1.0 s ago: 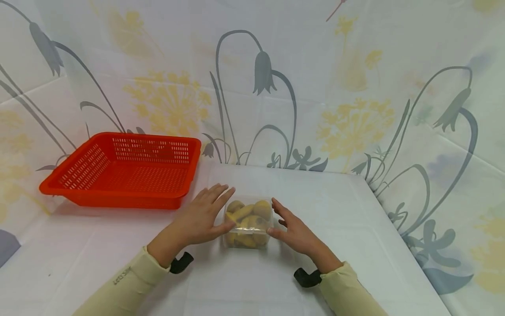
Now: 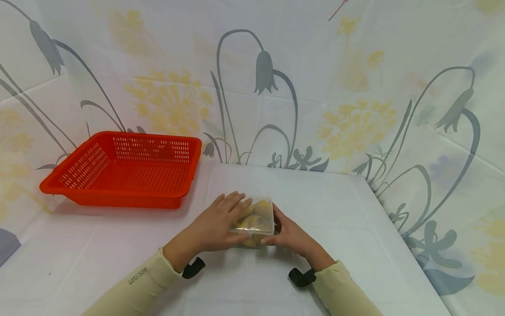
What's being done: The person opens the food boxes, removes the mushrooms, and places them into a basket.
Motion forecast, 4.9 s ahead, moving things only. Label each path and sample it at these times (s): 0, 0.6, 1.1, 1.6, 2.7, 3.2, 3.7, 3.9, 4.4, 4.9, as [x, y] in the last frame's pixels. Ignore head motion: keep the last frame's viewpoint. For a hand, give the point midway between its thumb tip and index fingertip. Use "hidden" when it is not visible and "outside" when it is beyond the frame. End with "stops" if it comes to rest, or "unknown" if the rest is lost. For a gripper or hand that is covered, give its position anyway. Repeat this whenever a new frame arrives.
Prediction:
clear plastic food box with hinged lid: [249, 223] [248, 222] [243, 219] [239, 218] stops
left hand: [254, 217] [256, 222] [251, 219] [248, 219] [246, 211] [241, 197] [236, 179] stops
right hand: [267, 218] [263, 216] [258, 213] stops

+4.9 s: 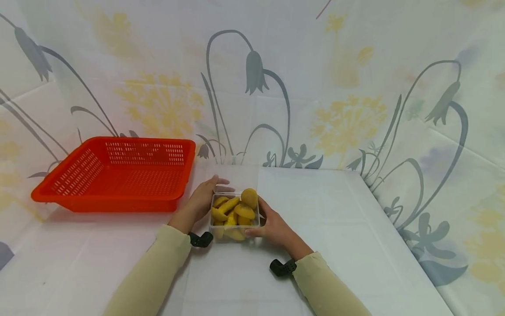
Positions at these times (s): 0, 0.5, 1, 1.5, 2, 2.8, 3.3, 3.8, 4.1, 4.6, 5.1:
slender yellow mushroom: [229, 205] [229, 205] [229, 205] [229, 205] [229, 205] [230, 206] [230, 204] [227, 204] [221, 197] [202, 175] [175, 165]
left hand: [228, 180] [222, 187] [220, 181] [221, 187] [222, 207] [229, 217] [228, 217] [226, 211] [219, 203] [199, 182] [172, 171]

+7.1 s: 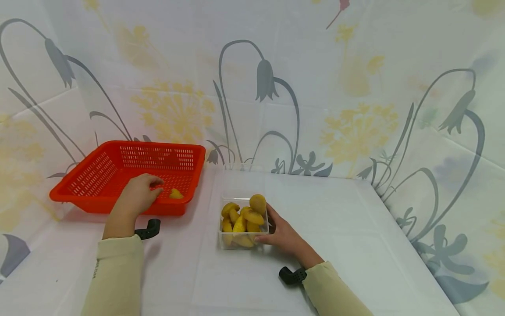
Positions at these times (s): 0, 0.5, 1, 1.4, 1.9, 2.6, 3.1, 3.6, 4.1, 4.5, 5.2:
yellow mushroom with flat cap: [253, 221] [253, 221] [253, 221] [253, 221] [253, 221] [253, 221] [255, 221] [253, 220] [248, 215] [241, 207] [219, 190]
left hand: [168, 186] [179, 182] [204, 185] [222, 194] [239, 204] [252, 214] [259, 220] [258, 218] [252, 211] [244, 201] [220, 183]

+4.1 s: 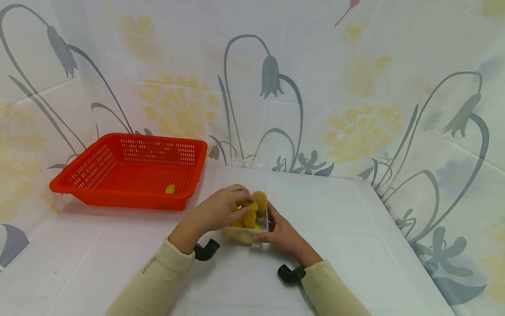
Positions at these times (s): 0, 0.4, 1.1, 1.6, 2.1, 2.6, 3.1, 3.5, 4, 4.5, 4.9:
yellow mushroom with flat cap: [249, 212] [243, 204] [221, 187] [201, 176] [182, 172] [175, 174] [175, 180] [178, 185] [184, 184] stops
left hand: [254, 208] [246, 199] [223, 179] [200, 169] [181, 162] [176, 164] [179, 171] [180, 175] [185, 174] [200, 175] [214, 178]

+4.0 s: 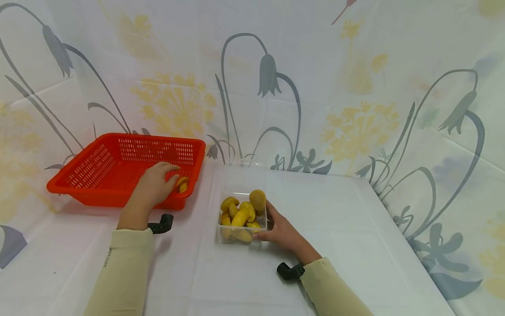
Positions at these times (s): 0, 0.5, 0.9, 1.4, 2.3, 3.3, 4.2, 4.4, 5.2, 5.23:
left hand: [183, 174] [198, 174] [213, 177] [228, 183] [247, 189] [265, 197] [267, 203] [267, 202] [261, 193] [260, 192]

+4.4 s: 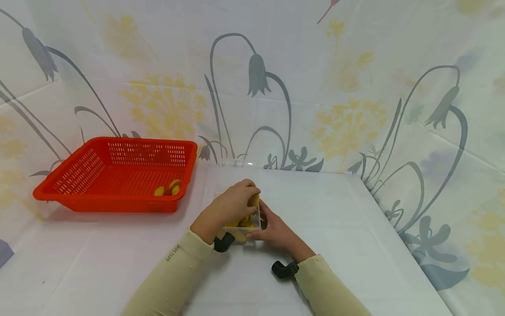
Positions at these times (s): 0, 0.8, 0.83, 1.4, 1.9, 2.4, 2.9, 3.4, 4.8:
yellow mushroom with large round cap: [253, 200] [246, 193] [245, 192] [224, 182] [200, 173] [185, 167] [167, 162] [161, 167] [162, 184]
left hand: [260, 201] [254, 192] [253, 192] [230, 179] [206, 170] [190, 165] [173, 161] [167, 165] [175, 181]

